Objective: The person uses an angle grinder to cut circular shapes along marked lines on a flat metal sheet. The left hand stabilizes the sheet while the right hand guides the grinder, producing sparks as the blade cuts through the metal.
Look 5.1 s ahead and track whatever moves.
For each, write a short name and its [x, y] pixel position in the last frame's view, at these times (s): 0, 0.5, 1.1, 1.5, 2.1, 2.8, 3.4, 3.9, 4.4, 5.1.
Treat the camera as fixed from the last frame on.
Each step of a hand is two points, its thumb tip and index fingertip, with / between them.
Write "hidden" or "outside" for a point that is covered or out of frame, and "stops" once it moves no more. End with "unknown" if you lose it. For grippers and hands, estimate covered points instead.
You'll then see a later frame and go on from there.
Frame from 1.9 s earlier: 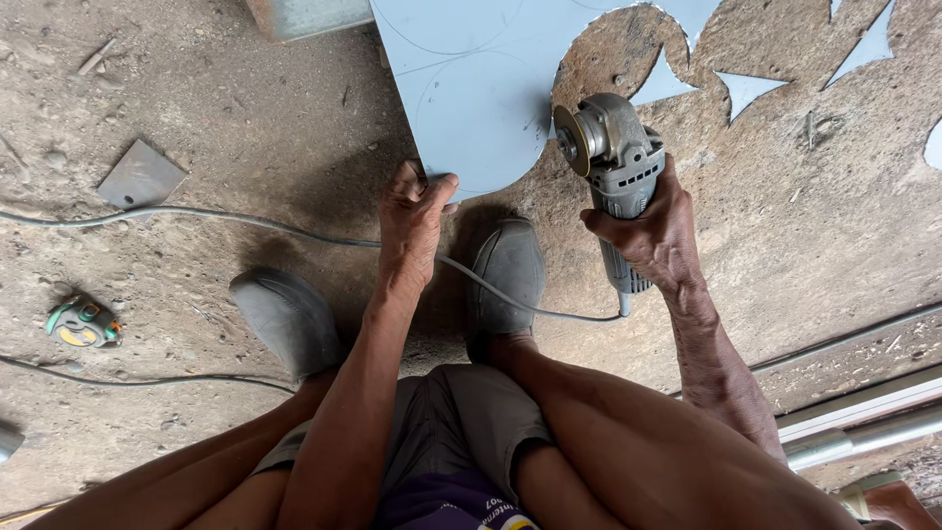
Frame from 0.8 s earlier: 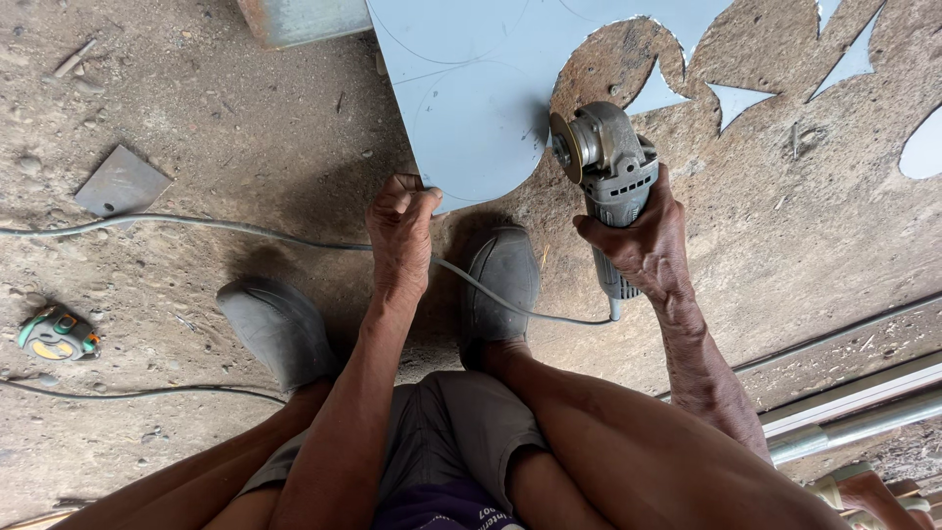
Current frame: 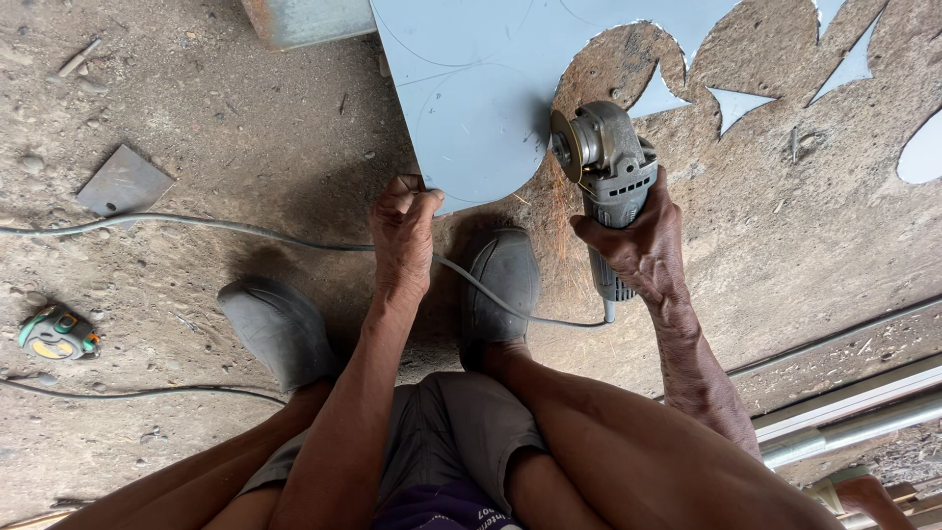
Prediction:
gray corded angle grinder: [614, 190] [617, 195] [616, 196] [615, 197] [618, 189] [624, 188] [621, 203] [621, 211] [628, 198] [617, 222]
left hand: [435, 198]/[437, 198] [436, 200]/[438, 197] [436, 200]/[438, 196] [436, 200]/[438, 195] [435, 200]/[436, 200] [435, 199]/[431, 203] [435, 208]/[438, 206] [439, 223]/[439, 217] stops
right hand: [575, 223]/[627, 164] [581, 228]/[633, 167] [582, 229]/[628, 180] [580, 229]/[626, 181] [579, 225]/[627, 171] [591, 224]/[629, 174] [581, 231]/[626, 180] [580, 238]/[628, 185] [591, 232]/[640, 170] [577, 249]/[627, 199]

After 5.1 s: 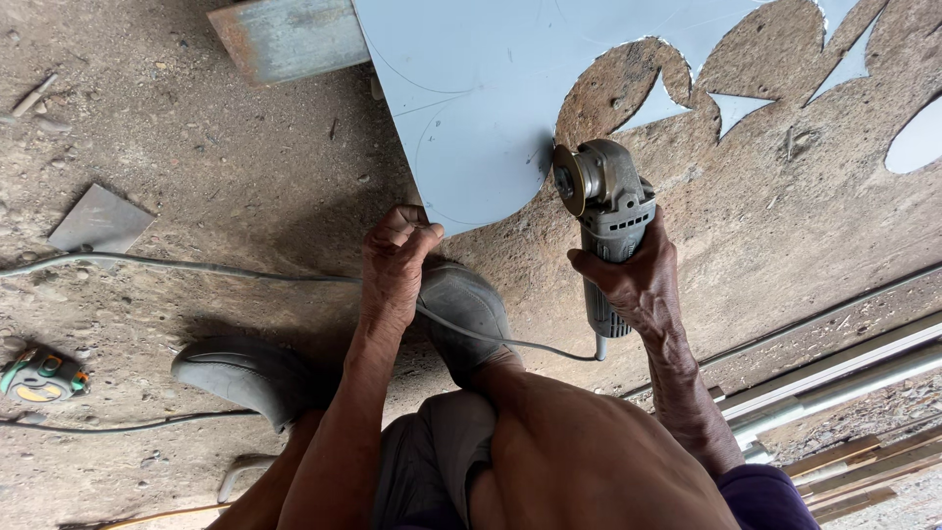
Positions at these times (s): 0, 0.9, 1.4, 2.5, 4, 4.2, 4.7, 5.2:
gray corded angle grinder: [614, 225] [619, 217] [639, 199] [634, 194] [631, 201] stops
right hand: [574, 255]/[623, 201] [585, 242]/[635, 205] [603, 238]/[646, 172] [593, 231]/[639, 169] [591, 234]/[640, 174] [588, 240]/[634, 183] stops

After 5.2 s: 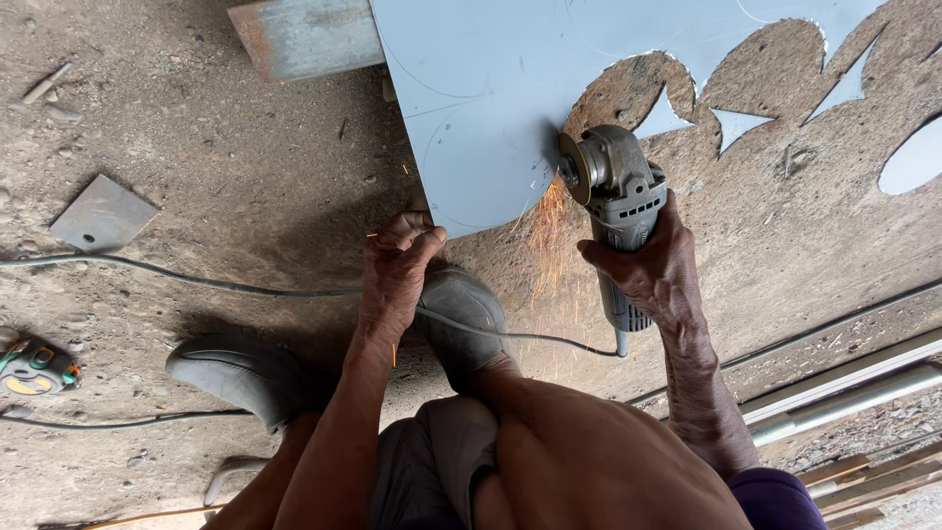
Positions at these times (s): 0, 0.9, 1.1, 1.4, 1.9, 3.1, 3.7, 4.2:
gray corded angle grinder: [626, 215] [640, 207] [637, 209] [636, 205] [636, 198] [647, 186] [641, 182] [653, 185]
right hand: [585, 247]/[634, 196] [598, 244]/[637, 188] [594, 245]/[638, 189] [591, 240]/[638, 183] [595, 233]/[641, 172] [607, 230]/[644, 164] [606, 228]/[641, 164] [617, 233]/[651, 165]

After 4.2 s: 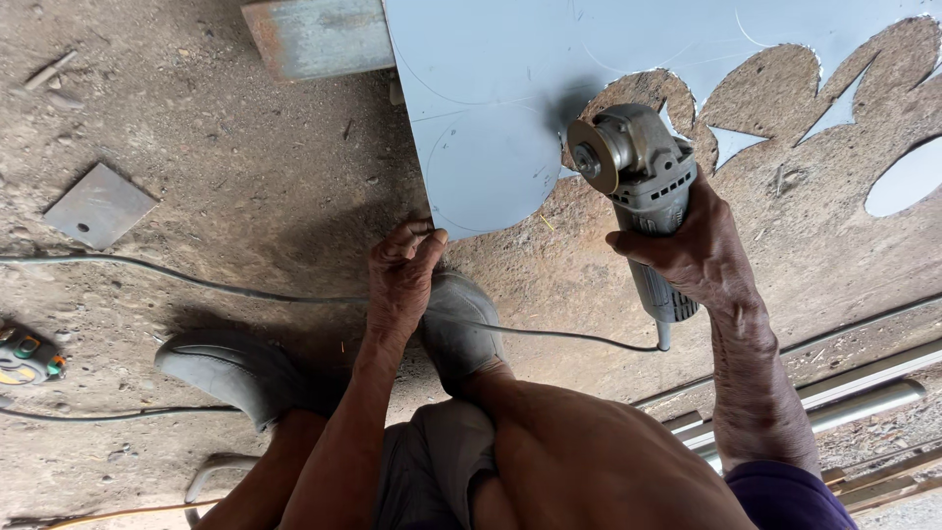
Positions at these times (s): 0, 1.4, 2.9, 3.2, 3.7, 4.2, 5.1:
right hand: [614, 243]/[649, 178] [618, 235]/[659, 169] [613, 234]/[656, 166] [614, 234]/[652, 172] [612, 236]/[650, 170] [627, 237]/[660, 173] [626, 227]/[670, 157]

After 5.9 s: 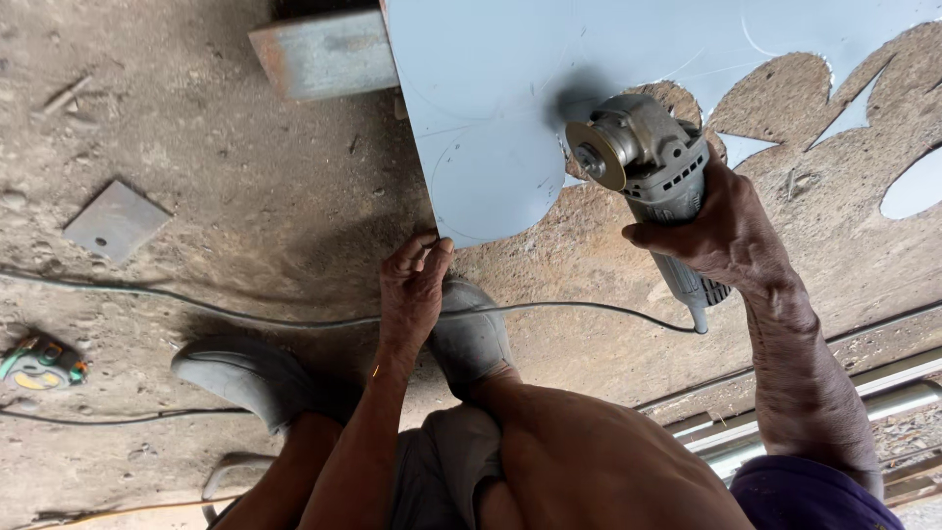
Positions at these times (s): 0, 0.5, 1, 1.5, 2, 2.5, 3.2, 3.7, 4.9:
gray corded angle grinder: [662, 187] [656, 182] [659, 176] [670, 177] [668, 173] [667, 172] [757, 178] [790, 184] [668, 159]
left hand: [449, 245]/[453, 245] [451, 244]/[455, 246] [451, 243]/[456, 243] [454, 242]/[458, 245] [456, 242]/[460, 244] [453, 244]/[461, 242] [458, 215]/[459, 227] [476, 198]/[476, 214] [457, 231]/[460, 221]
right hand: [628, 237]/[668, 159] [628, 233]/[671, 150] [631, 227]/[673, 139] [642, 228]/[685, 149] [639, 224]/[683, 147] [640, 223]/[682, 149] [709, 229]/[711, 151] [723, 230]/[768, 157] [642, 217]/[683, 131]

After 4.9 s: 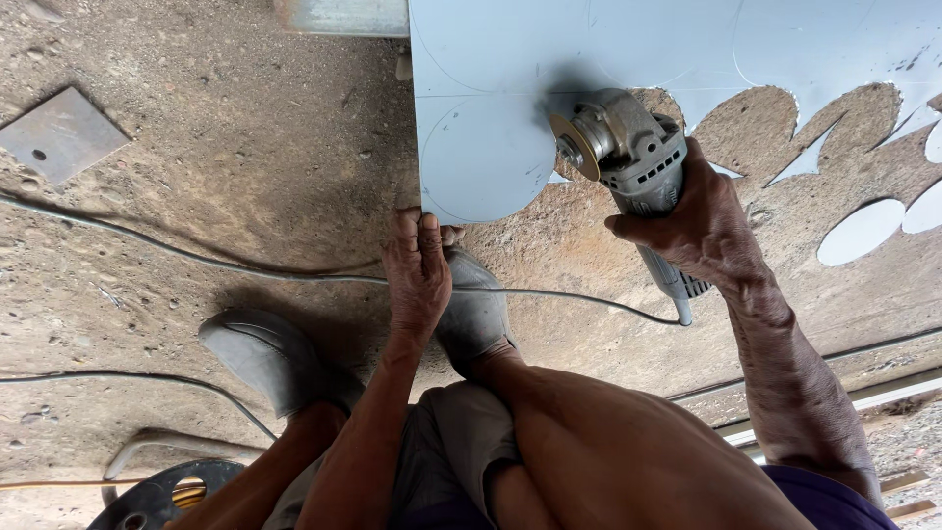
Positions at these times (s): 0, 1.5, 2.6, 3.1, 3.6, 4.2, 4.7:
gray corded angle grinder: [643, 178] [647, 179] [662, 166] [657, 163] [656, 164] [654, 162] [648, 158]
right hand: [613, 229]/[659, 155] [610, 231]/[656, 156] [631, 221]/[675, 141] [625, 220]/[668, 137] [627, 220]/[665, 136] stops

